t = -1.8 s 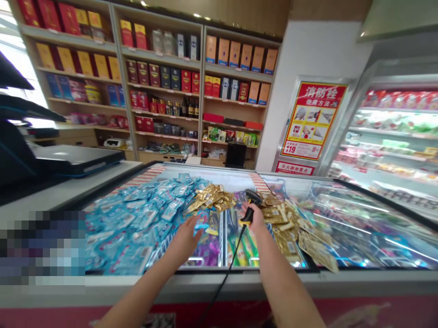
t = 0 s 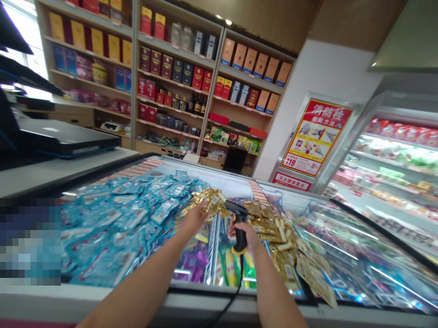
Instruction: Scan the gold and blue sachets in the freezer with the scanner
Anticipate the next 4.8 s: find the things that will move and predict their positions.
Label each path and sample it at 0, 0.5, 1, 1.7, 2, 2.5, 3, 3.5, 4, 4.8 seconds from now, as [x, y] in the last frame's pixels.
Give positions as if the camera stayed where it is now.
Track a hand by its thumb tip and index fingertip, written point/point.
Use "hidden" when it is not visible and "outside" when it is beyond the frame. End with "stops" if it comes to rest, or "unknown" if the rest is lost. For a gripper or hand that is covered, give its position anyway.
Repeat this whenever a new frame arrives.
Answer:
gold sachet: [215, 204] [218, 209] [232, 221] hidden hidden hidden hidden hidden hidden hidden
gold sachet: hidden hidden hidden [217, 214] [221, 217] [224, 214] [218, 209] [213, 206] [233, 218] [243, 219]
gold sachet: hidden hidden hidden hidden hidden hidden [213, 223] [213, 223] [213, 221] [214, 211]
left hand: [208, 212]/[207, 203] [213, 216]/[213, 207] [225, 227]/[228, 215] [218, 221]/[216, 218] [223, 228]/[222, 222] [215, 212]/[218, 210] unknown
right hand: [236, 225]/[232, 223] [238, 222]/[233, 220] [241, 217]/[241, 216] [236, 219]/[235, 216] [236, 219]/[235, 218] [241, 218]/[238, 217] [239, 221]/[235, 221] [236, 223]/[233, 221] [239, 218]/[238, 218] [242, 218]/[239, 216]

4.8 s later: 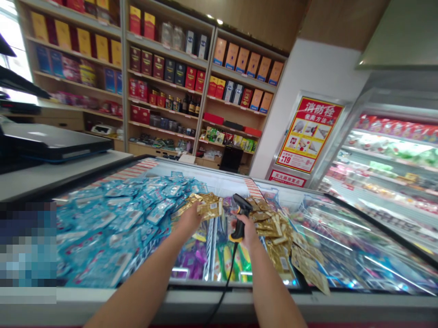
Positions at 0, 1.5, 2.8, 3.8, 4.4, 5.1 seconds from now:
black and yellow barcode scanner: [241, 215] [233, 223] [235, 222] [245, 217] [235, 224] [228, 227]
gold sachet: [210, 210] [209, 213] [217, 226] [237, 216] hidden hidden
gold sachet: hidden hidden [192, 205] [192, 206] [193, 199] [218, 237]
left hand: [201, 216]/[202, 205] [202, 217]/[201, 208] [191, 212]/[194, 207] [193, 202]/[191, 199] [190, 200]/[188, 194] [201, 211]/[203, 207]
right hand: [238, 215]/[235, 213] [230, 223]/[226, 223] [231, 220]/[228, 219] [242, 214]/[240, 213] [232, 224]/[227, 223] [225, 226]/[221, 224]

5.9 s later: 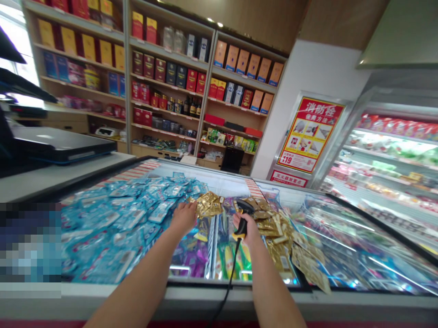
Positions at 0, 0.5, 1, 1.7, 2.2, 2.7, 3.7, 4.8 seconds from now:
black and yellow barcode scanner: [244, 218] [239, 219] [235, 223] [235, 223] [233, 224] [245, 218] [232, 228] [235, 223]
gold sachet: [196, 206] [196, 198] [197, 200] [203, 205] [212, 229] [236, 225] hidden hidden
gold sachet: hidden hidden hidden hidden [200, 204] [201, 200] [199, 195] [208, 206]
left hand: [194, 216]/[197, 203] [194, 202]/[191, 199] [192, 200]/[191, 197] [197, 203]/[195, 201] [200, 209]/[196, 212] [198, 213]/[197, 201] [194, 202]/[192, 199] [198, 211]/[201, 204]
right hand: [240, 214]/[239, 215] [236, 218]/[232, 216] [233, 224]/[228, 221] [232, 223]/[226, 222] [229, 224]/[221, 221] [239, 215]/[237, 214] [228, 228]/[224, 227] [232, 223]/[228, 222]

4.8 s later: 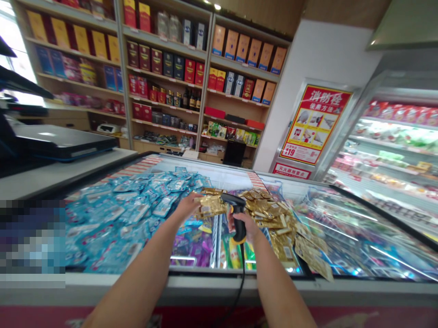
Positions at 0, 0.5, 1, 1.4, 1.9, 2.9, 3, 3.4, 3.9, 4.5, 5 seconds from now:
black and yellow barcode scanner: [237, 215] [232, 217] [251, 208] [232, 221] [233, 220] [238, 215] [245, 210] [248, 208] [239, 214] [234, 220] [234, 221]
gold sachet: [210, 200] [214, 223] [240, 211] hidden hidden hidden hidden hidden hidden hidden hidden
gold sachet: hidden [205, 203] [200, 193] [201, 194] [202, 194] [220, 216] [231, 211] [236, 208] hidden hidden hidden
gold sachet: hidden hidden hidden hidden hidden [208, 203] [208, 203] [209, 203] [209, 204] [202, 196] [202, 196]
left hand: [201, 204]/[204, 197] [207, 211]/[207, 204] [197, 197]/[197, 196] [195, 193]/[197, 192] [197, 193]/[197, 192] [198, 207]/[203, 197] [202, 207]/[204, 198] [208, 211]/[200, 194] [198, 196]/[199, 199] [193, 193]/[192, 189] [192, 192]/[193, 189]
right hand: [235, 216]/[230, 214] [230, 216]/[225, 213] [245, 205]/[245, 207] [229, 220]/[225, 221] [229, 220]/[226, 222] [233, 211]/[231, 210] [240, 206]/[239, 207] [245, 206]/[243, 205] [237, 212]/[231, 213] [231, 221]/[225, 220] [231, 221]/[226, 221]

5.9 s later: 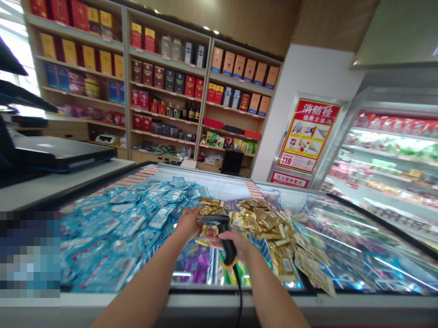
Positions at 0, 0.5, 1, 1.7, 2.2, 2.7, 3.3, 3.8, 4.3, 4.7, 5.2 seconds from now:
black and yellow barcode scanner: [224, 237] [249, 221] [247, 220] [237, 229] [237, 230] [242, 226] [247, 222] [232, 224] [245, 222] [237, 228] [238, 228]
gold sachet: [208, 237] [237, 214] hidden hidden hidden hidden hidden hidden hidden hidden hidden
gold sachet: [207, 210] [210, 208] [209, 210] [208, 213] [211, 214] [217, 216] [233, 216] hidden hidden hidden hidden
left hand: [200, 219]/[201, 209] [198, 208]/[201, 207] unknown
right hand: [221, 235]/[216, 232] [244, 217]/[245, 219] [243, 217]/[240, 217] [233, 228]/[230, 231] [234, 228]/[229, 229] [240, 226]/[235, 222] [245, 219]/[241, 219] [229, 220]/[225, 219] [241, 220]/[238, 218] [234, 226]/[230, 227] [235, 227]/[230, 229]

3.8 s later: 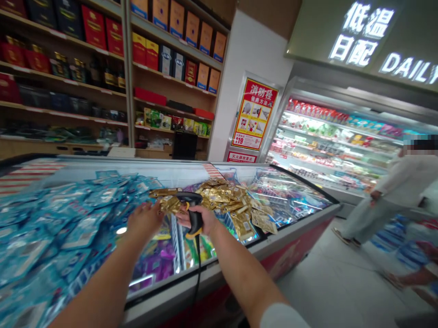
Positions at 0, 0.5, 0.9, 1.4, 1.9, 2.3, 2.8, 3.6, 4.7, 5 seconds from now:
black and yellow barcode scanner: [194, 211] [207, 205] [199, 214] [200, 214] [199, 213] [206, 208] [205, 207] [195, 219] [206, 206] [208, 205]
gold sachet: [170, 204] [170, 206] [166, 205] [166, 205] [174, 209] [189, 208] [195, 205] hidden hidden hidden
gold sachet: hidden hidden hidden hidden hidden [167, 202] [172, 203] [161, 209] [191, 207] [195, 203]
left hand: [162, 212]/[158, 202] [157, 211]/[157, 207] [151, 208]/[153, 207] [151, 208]/[154, 208] [167, 214]/[169, 209] [172, 212]/[173, 201] [174, 213]/[172, 206] [161, 215]/[154, 208] [164, 201]/[166, 192] [169, 204]/[166, 198]
right hand: [190, 209]/[184, 209] [203, 205]/[199, 204] [196, 213]/[192, 216] [196, 214]/[191, 217] [196, 213]/[189, 214] [201, 206]/[199, 206] [200, 204]/[197, 204] [192, 220]/[187, 221] [201, 202]/[200, 204] [204, 201]/[205, 202]

